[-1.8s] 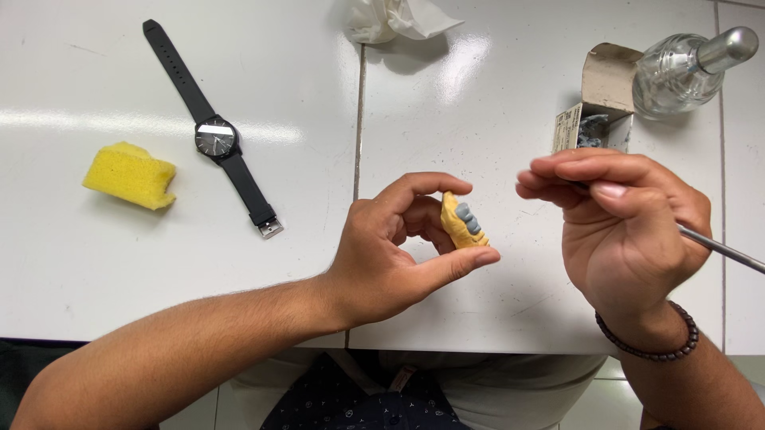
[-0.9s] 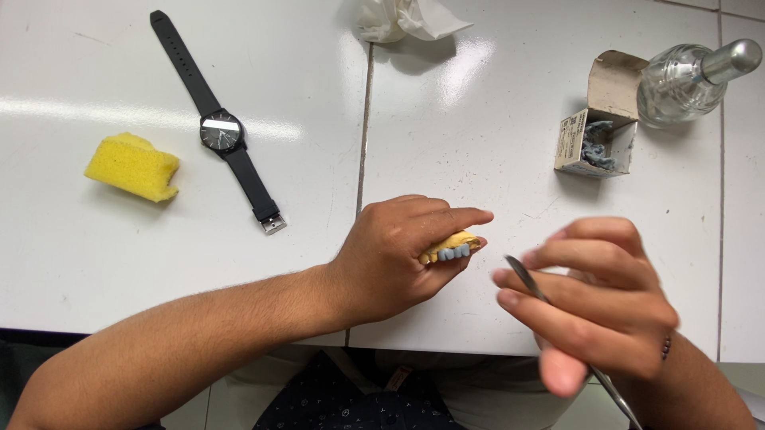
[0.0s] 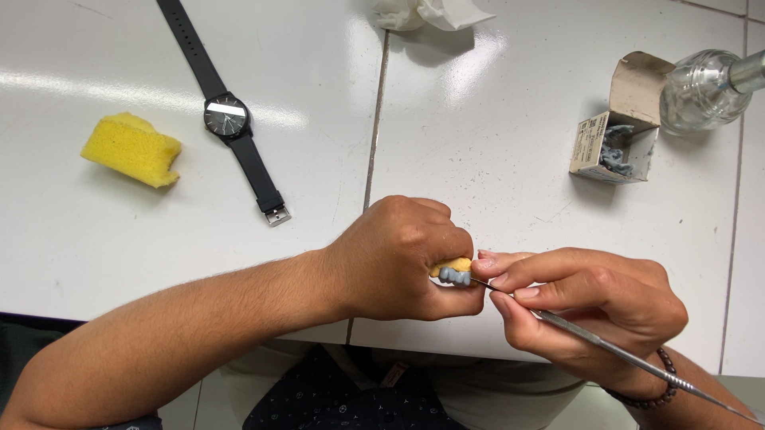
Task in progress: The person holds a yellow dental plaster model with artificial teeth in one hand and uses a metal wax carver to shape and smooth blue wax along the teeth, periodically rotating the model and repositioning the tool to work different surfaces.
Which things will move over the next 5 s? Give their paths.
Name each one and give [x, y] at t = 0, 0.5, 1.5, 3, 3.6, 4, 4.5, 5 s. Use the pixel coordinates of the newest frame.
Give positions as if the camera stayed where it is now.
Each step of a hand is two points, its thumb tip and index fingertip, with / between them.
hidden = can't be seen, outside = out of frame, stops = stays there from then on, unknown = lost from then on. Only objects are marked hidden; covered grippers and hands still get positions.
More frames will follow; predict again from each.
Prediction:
yellow dental model with blue wax: [452, 270] [440, 217] [465, 127] [526, 80] outside outside outside outside
metal wax carver: [604, 345] [566, 263] [589, 137] [708, 66] outside outside outside outside
left hand: [478, 292]/[446, 278] [466, 232]/[433, 222] [487, 141]/[459, 131] [548, 94]/[515, 79] outside outside outside outside
right hand: [497, 293]/[522, 297] [472, 228]/[496, 230] [499, 123]/[520, 116] [589, 65]/[626, 54] outside outside outside outside

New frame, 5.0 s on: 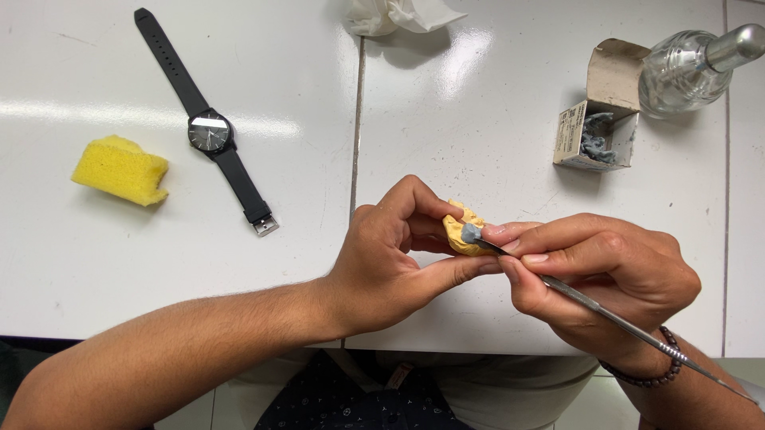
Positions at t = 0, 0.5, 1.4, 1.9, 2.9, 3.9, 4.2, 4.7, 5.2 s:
yellow dental model with blue wax: [465, 232] [456, 267] [407, 317] [403, 304] [403, 305] [431, 264] [435, 274] [429, 281] [408, 301]
metal wax carver: [611, 315] [583, 352] [522, 367] [522, 375] [523, 383] [575, 308] [554, 323] [533, 353] [528, 343]
left hand: [483, 263]/[455, 221] [471, 298]/[446, 257] [444, 344]/[413, 303] [438, 324]/[405, 295] [444, 327]/[405, 296] [438, 301]/[436, 232] [444, 312]/[426, 247] [437, 312]/[413, 261] [430, 332]/[419, 309]
right hand: [502, 253]/[531, 256] [491, 288]/[517, 293] [454, 332]/[476, 330] [444, 326]/[465, 330] [438, 329]/[465, 337] [539, 256]/[525, 252] [476, 274]/[485, 263] [453, 293]/[471, 299] [454, 305]/[471, 302]

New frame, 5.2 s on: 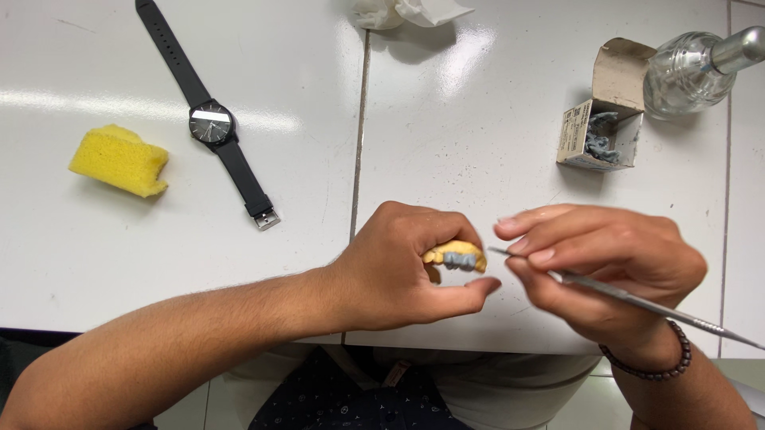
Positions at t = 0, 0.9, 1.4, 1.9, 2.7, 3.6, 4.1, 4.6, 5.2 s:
yellow dental model with blue wax: [455, 256] [439, 264] [447, 274] [459, 265] [417, 204] [356, 174] [361, 213] [349, 260] [361, 310]
metal wax carver: [625, 296] [578, 343] [606, 344] [654, 294] [566, 278] [458, 241] [556, 244] [522, 298] [534, 378]
left hand: [486, 291]/[469, 265] [485, 285]/[446, 268] [486, 274]/[443, 270] [499, 290]/[471, 256] [442, 237]/[389, 175] [379, 198]/[341, 148] [346, 220]/[397, 189] [365, 286]/[366, 246] [386, 346]/[371, 315]
right hand: [516, 258]/[543, 250] [481, 292]/[503, 288] [511, 301]/[540, 300] [666, 251]/[578, 234] [461, 226]/[483, 217] [386, 194]/[395, 187] [511, 183]/[461, 157] [431, 242]/[433, 231] [421, 320]/[416, 314]

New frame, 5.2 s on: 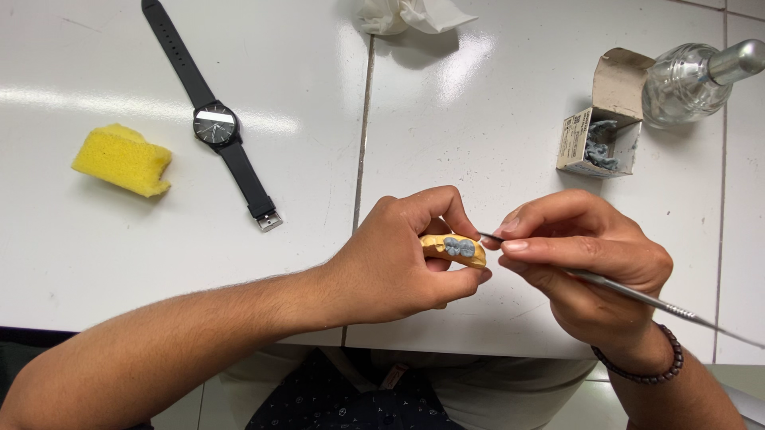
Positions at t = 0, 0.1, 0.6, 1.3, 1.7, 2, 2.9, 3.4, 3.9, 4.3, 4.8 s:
yellow dental model with blue wax: [454, 250] [458, 256] [466, 273] [477, 302] [478, 302] [478, 302] [477, 300] [476, 286] [473, 283] stops
metal wax carver: [620, 288] [628, 290] [637, 332] [657, 378] [658, 380] [659, 383] [653, 366] [646, 372] [625, 372] [624, 365] [625, 357]
left hand: [479, 278]/[462, 254] [481, 284]/[464, 260] [484, 311]/[473, 286] [491, 339]/[472, 319] [491, 341]/[472, 318] [492, 342]/[471, 318] [492, 338]/[469, 316] [498, 319]/[475, 305] [496, 311]/[476, 299] [496, 311]/[476, 299] [490, 305]/[468, 296]
right hand: [509, 256]/[513, 244] [509, 258]/[518, 246] [509, 287]/[535, 281] [515, 318]/[549, 321] [518, 321]/[549, 325] [520, 322]/[553, 326] [524, 319]/[556, 322] [520, 308]/[555, 310] [508, 304]/[544, 306] stops

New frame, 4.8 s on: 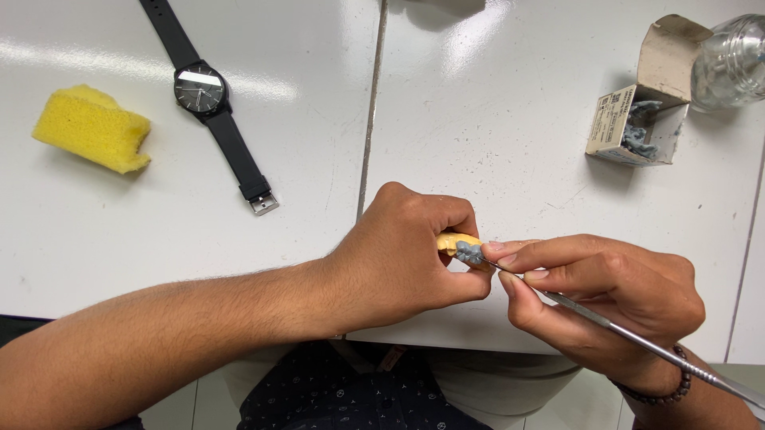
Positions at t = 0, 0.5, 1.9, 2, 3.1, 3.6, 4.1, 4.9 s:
yellow dental model with blue wax: [463, 250] [459, 252] [452, 273] [450, 263] [454, 258] [450, 259] [452, 247] [449, 247]
metal wax carver: [628, 333] [622, 331] [610, 339] [612, 335] [610, 341] [610, 333] [610, 335] [595, 338]
left hand: [481, 274]/[458, 264] [476, 276]/[454, 266] [465, 304]/[446, 290] [465, 298]/[444, 284] [465, 289]/[446, 275] [461, 288]/[443, 275] [468, 273]/[450, 257] [465, 273]/[448, 259]
right hand: [503, 269]/[542, 275] [503, 272]/[541, 282] [502, 290]/[532, 287] [496, 286]/[524, 286] [492, 279]/[521, 283] [498, 279]/[530, 286] [494, 267]/[527, 272] [487, 271]/[516, 278]

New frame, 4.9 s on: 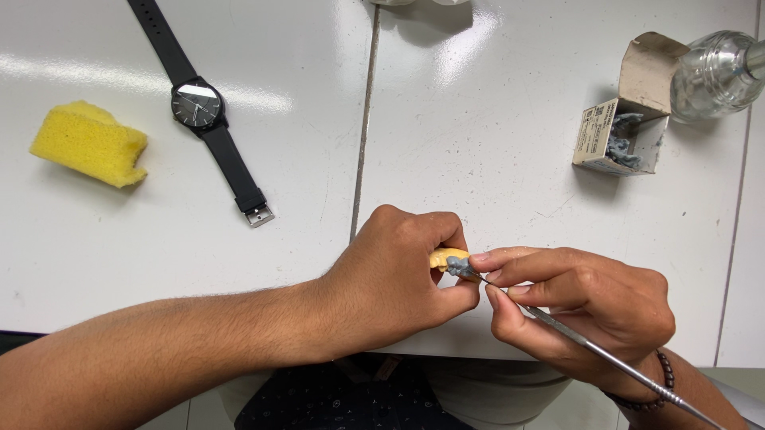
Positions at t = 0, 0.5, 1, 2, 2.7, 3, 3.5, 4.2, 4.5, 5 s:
yellow dental model with blue wax: [453, 263] [468, 313] [462, 320] [458, 271] [459, 279] [460, 284] stops
metal wax carver: [598, 351] [650, 315] [633, 332] [655, 348] [642, 337] [640, 334] [638, 356] [638, 360] [624, 375] [605, 371]
left hand: [469, 289]/[452, 274] [489, 345]/[469, 321] [487, 348]/[466, 329] [483, 311]/[471, 293] [501, 321]/[463, 303] [515, 329]/[478, 296] [498, 324]/[462, 293] [490, 322]/[461, 297] [484, 322]/[457, 297] [487, 316]/[459, 295]
right hand: [491, 286]/[520, 293] [555, 264]/[583, 259] [530, 286]/[549, 278] [636, 307]/[553, 271] [524, 283]/[549, 266] [520, 280]/[540, 268] [510, 302]/[531, 295] [519, 294]/[549, 290] [498, 308]/[532, 308] [494, 303]/[530, 310]

